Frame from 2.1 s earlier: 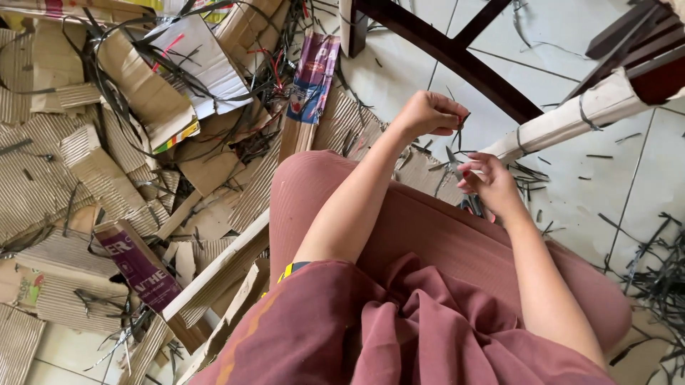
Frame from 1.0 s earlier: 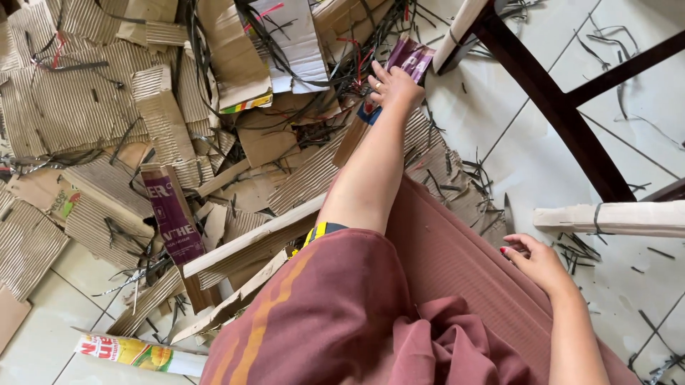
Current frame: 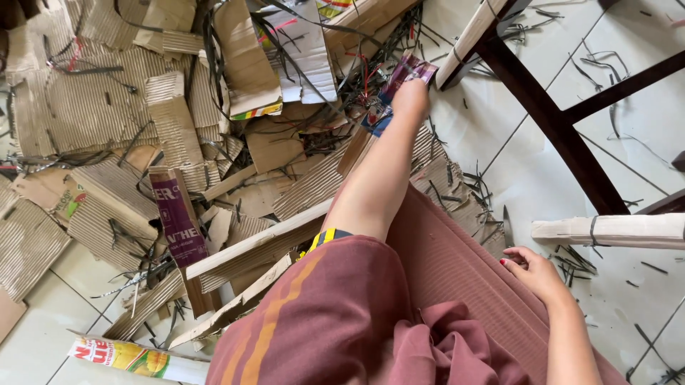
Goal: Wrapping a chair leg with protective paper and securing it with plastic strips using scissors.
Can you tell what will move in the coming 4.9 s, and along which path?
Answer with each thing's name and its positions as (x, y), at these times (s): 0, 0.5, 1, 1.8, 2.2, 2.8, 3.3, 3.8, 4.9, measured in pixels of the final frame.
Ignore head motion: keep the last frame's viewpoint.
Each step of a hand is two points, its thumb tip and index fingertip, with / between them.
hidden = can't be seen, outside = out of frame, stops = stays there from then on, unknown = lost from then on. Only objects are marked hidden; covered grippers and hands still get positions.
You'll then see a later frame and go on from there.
black-handled scissors: hidden hidden (528, 261) (528, 261) (528, 261) (512, 251) (534, 265) (554, 235) (570, 232)
long black plastic strip: (385, 88) (534, 163) (541, 193) (563, 239) (556, 175) (552, 130) (544, 138) (553, 177) (539, 222)
left hand: (415, 100)/(422, 101) (538, 166)/(532, 140) (521, 159)/(507, 135) (549, 238)/(559, 227) (512, 169)/(520, 177) (507, 140)/(519, 145) (514, 151)/(520, 144) (530, 178)/(532, 142) (539, 238)/(578, 180)
right hand: (505, 263)/(503, 255) (500, 259)/(510, 250) (571, 239)/(571, 233) (597, 257)/(593, 252) (598, 260)/(618, 249) (511, 275)/(521, 272) (530, 271)/(532, 271) (546, 250)/(532, 259) (540, 229)/(549, 239)

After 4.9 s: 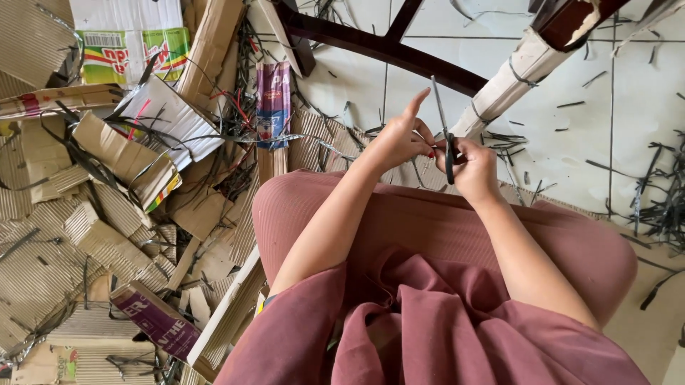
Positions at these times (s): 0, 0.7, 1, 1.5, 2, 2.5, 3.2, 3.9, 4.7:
black-handled scissors: (445, 136) (592, 114) (480, 197) (460, 170) (452, 168) (453, 170) (447, 158) (463, 135) (554, 119)
long black plastic strip: (423, 142) (443, 114) (423, 99) (418, 90) (430, 101) (427, 105) (426, 120) (438, 140) (439, 121)
left hand: (431, 155)/(427, 89) (390, 121)/(399, 128) (397, 106)/(404, 110) (393, 105)/(405, 94) (415, 112)/(410, 106) (415, 122)/(401, 85) (417, 126)/(400, 82) (433, 145)/(423, 88) (404, 123)/(411, 128)
right hand: (426, 147)/(439, 151) (565, 125)/(579, 128) (477, 194)/(479, 207) (450, 197)/(460, 189) (443, 183)/(454, 188) (444, 188)/(457, 192) (446, 174)/(459, 194) (442, 152)/(456, 148) (549, 131)/(546, 135)

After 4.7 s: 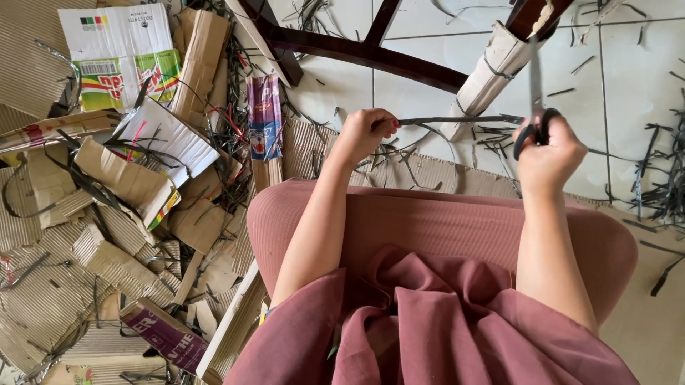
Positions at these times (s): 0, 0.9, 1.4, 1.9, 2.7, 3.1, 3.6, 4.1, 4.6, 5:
black-handled scissors: (536, 110) (446, 186) (439, 182) (442, 176) (442, 141) (433, 142) (519, 117) (460, 175) (435, 187) (437, 182)
long black plastic strip: (423, 121) (411, 98) (399, 113) (397, 120) (410, 147) (358, 155) (392, 126) (379, 104) (374, 127) (372, 120)
left hand: (389, 125)/(396, 130) (393, 113)/(395, 99) (400, 101)/(396, 87) (389, 129)/(396, 123) (401, 140)/(416, 128) (429, 153)/(433, 111) (373, 126)/(374, 128) (364, 121)/(378, 100) (383, 113)/(379, 89) (386, 106)/(380, 84)
right hand: (534, 122)/(530, 126) (432, 197)/(440, 196) (425, 192)/(436, 189) (433, 188)/(438, 186) (425, 158)/(438, 160) (440, 160)/(442, 149) (533, 125)/(535, 132) (451, 187)/(458, 178) (417, 197)/(425, 195) (421, 187)/(430, 190)

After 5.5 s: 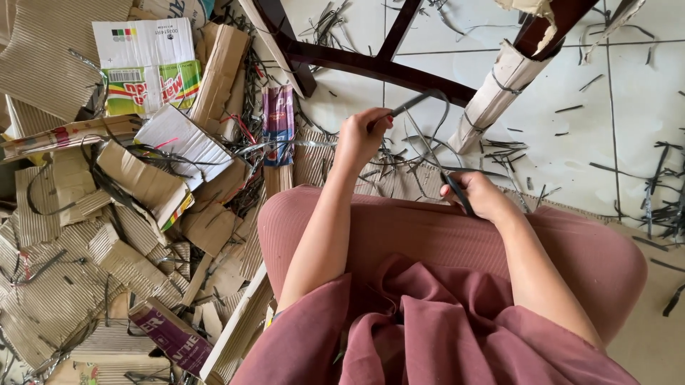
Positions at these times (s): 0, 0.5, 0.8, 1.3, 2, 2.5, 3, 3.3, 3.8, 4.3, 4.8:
black-handled scissors: (445, 176) (435, 169) (433, 166) (452, 144) (481, 132) (540, 120) (536, 123) (443, 187) (406, 176) (400, 169) (400, 168)
long black plastic strip: (375, 124) (383, 138) (383, 138) (354, 144) (339, 136) (373, 130) (362, 122) (355, 115) (306, 136) (302, 137) (296, 135)
left hand: (387, 120)/(393, 114) (404, 133)/(409, 131) (399, 131)/(407, 129) (417, 147)/(430, 138) (399, 137)/(403, 134) (366, 129)/(373, 120) (350, 122)/(361, 120) (351, 117)/(364, 107) (376, 117)/(356, 86) (375, 132)/(347, 71) (370, 127)/(362, 112)
right hand: (436, 189)/(447, 201) (423, 182)/(441, 199) (427, 179)/(448, 205) (434, 158)/(450, 166) (505, 150)/(505, 152) (555, 141)/(557, 136) (554, 132)/(556, 138) (435, 201)/(440, 193) (399, 185)/(403, 200) (397, 182)/(407, 195) (394, 179)/(404, 196)

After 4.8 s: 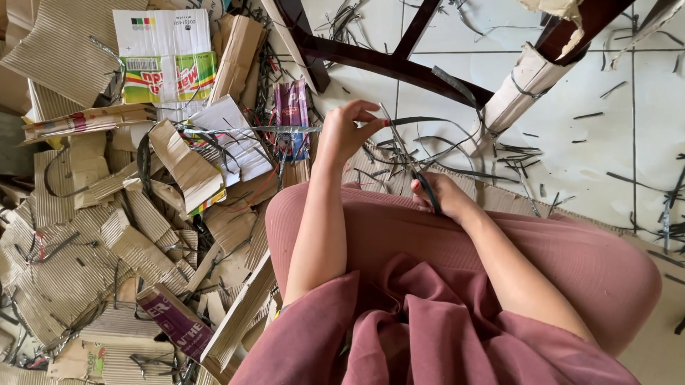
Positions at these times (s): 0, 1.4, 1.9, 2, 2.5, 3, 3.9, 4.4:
black-handled scissors: (413, 167) (427, 140) (407, 154) (419, 148) (527, 130) (547, 127) (433, 190) (363, 172)
long black plastic strip: (310, 129) (312, 140) (298, 150) (302, 149) (370, 133) (340, 140) (318, 121) (311, 123)
left hand: (385, 125)/(378, 109) (401, 152)/(402, 133) (407, 169)/(414, 137) (412, 161)/(418, 145) (367, 132)/(366, 138) (329, 137)/(325, 141) (314, 123)/(316, 123) (315, 121)/(314, 121)
right hand: (406, 178)/(416, 196) (414, 157)/(420, 158) (408, 169)/(415, 169) (421, 161)/(428, 164) (521, 142)/(522, 158) (528, 142)/(529, 141) (428, 187)/(429, 191) (361, 182)/(377, 190)

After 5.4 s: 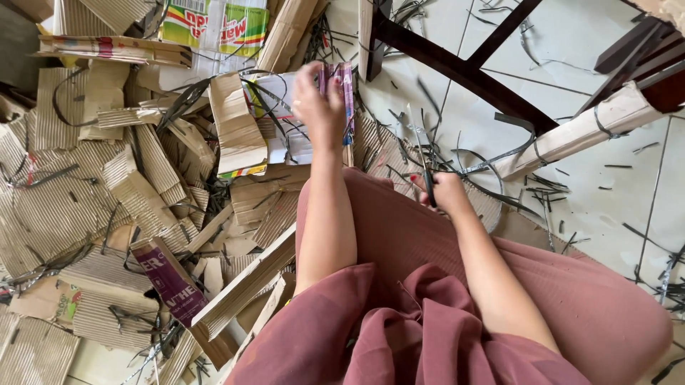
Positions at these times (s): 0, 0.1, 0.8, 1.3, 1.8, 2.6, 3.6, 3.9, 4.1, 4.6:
black-handled scissors: (424, 166) (430, 180) (467, 208) (471, 199) stops
short black plastic strip: hidden hidden (510, 151) (495, 123) (488, 133) (479, 133) (466, 140) (462, 129) (459, 125) (463, 134)
left hand: (334, 82)/(320, 66) (376, 106)/(366, 90) (496, 180)/(506, 177) (500, 154)/(512, 146) (479, 164)/(496, 152) (487, 168)/(480, 173) (483, 171)/(479, 173) (471, 148)/(470, 152) (453, 135)/(456, 132) (463, 133)/(458, 126)
right hand: (413, 178)/(420, 193) (423, 192)/(434, 204) (461, 204)/(473, 201) (492, 184)/(490, 180) (498, 184)/(504, 179) (491, 186)/(496, 185) (496, 171)/(494, 169) (504, 171)/(502, 164) (507, 173)/(506, 167) (504, 175)/(502, 177)

